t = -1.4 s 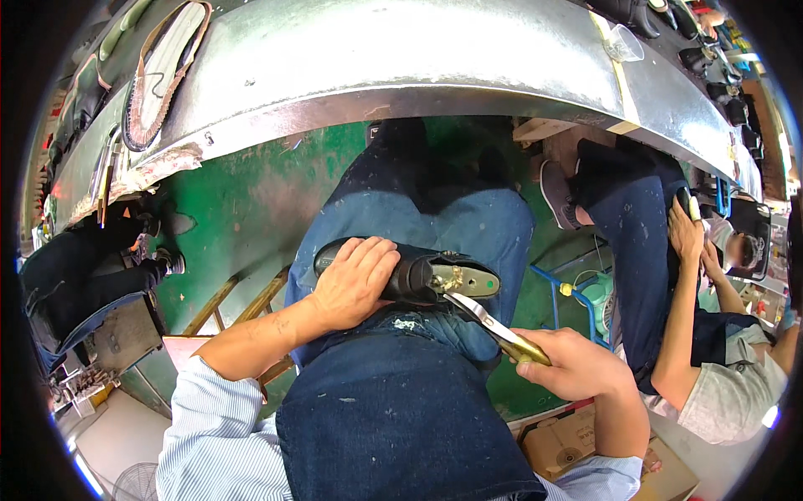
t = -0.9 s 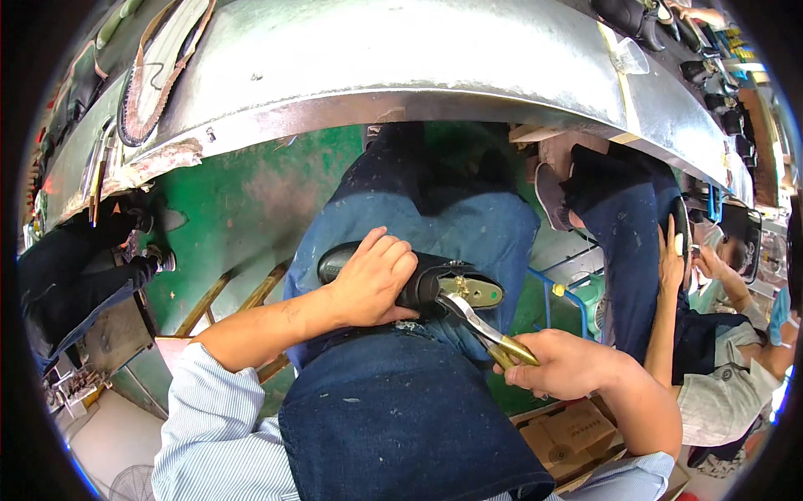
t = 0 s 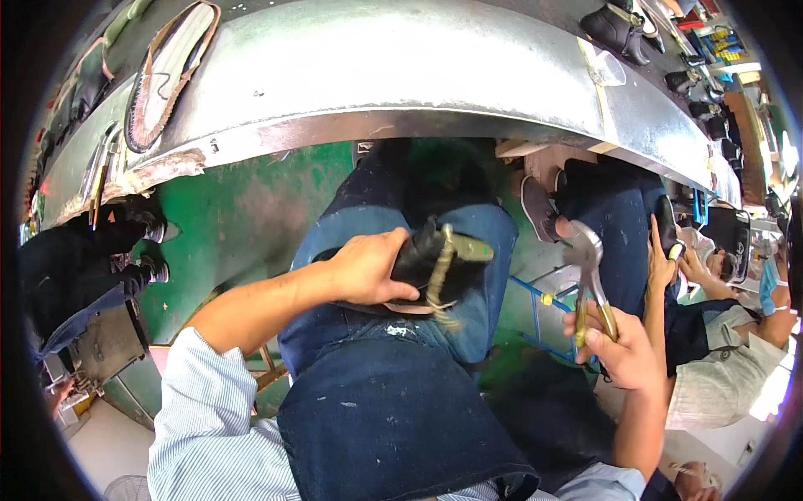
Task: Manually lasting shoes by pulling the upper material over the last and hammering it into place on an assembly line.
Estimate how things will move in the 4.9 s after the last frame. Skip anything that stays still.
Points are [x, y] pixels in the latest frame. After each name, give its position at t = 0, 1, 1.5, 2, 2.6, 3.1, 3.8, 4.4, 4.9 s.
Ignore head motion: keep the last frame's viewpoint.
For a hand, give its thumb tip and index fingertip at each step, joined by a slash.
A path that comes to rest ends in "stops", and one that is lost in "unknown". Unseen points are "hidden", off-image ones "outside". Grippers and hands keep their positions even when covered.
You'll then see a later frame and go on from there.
black leather ankle boot on a last: [424, 268] [446, 265] [434, 247] [432, 259] [439, 262] [438, 262] [446, 265] [443, 270] [426, 265]
metal lasting pliers with brass-colored handles: [590, 283] [473, 300] [439, 300] [460, 263] [466, 258] [498, 273] [474, 273] [464, 304] [495, 295]
left hand: [409, 291]/[405, 245] [435, 314]/[413, 247] [400, 240]/[406, 233] [416, 256]/[412, 228] [425, 264]/[419, 229] [435, 275]/[449, 239] [437, 310]/[445, 272] [427, 295]/[412, 252] [424, 289]/[412, 230]
right hand: [587, 335]/[575, 320] [491, 320]/[493, 288] [443, 320]/[451, 306] [489, 291]/[489, 261] [481, 279]/[483, 270] [499, 298]/[499, 294] [478, 292]/[484, 296] [469, 325]/[475, 316] [505, 304]/[478, 309]

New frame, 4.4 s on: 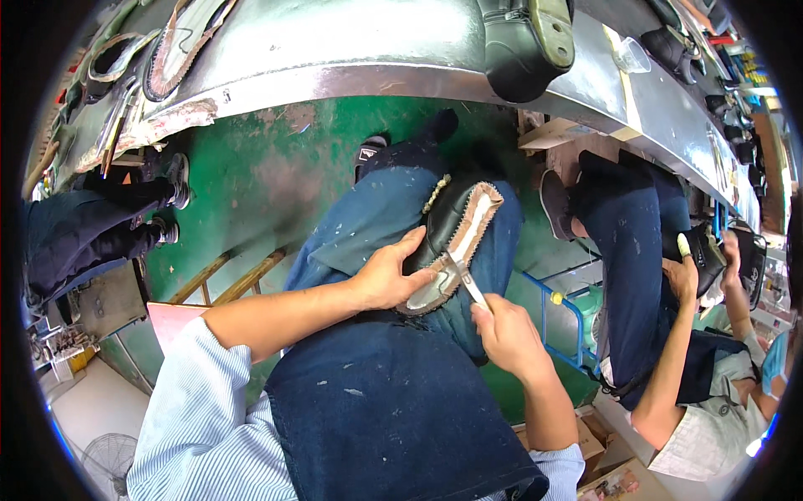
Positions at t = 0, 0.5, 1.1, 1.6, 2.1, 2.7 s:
black leather ankle boot on a last: [450, 247] [432, 237] outside outside stops
metal lasting pliers with brass-colored handles: [469, 284] [503, 281] [485, 268] [481, 261] [484, 264] [493, 274]
upturned shoe with white insole and brown edge: [186, 40] [186, 40] [186, 40] [186, 40] [200, 23] [410, 224]
left hand: [431, 271]/[421, 225] [426, 261]/[422, 200] outside outside [171, 60]/[167, 72] [408, 261]/[402, 215]
right hand: [472, 307]/[479, 299] [512, 291]/[484, 295] [500, 275]/[470, 286] [495, 269]/[466, 281] [495, 270]/[467, 278] [504, 282]/[475, 287]

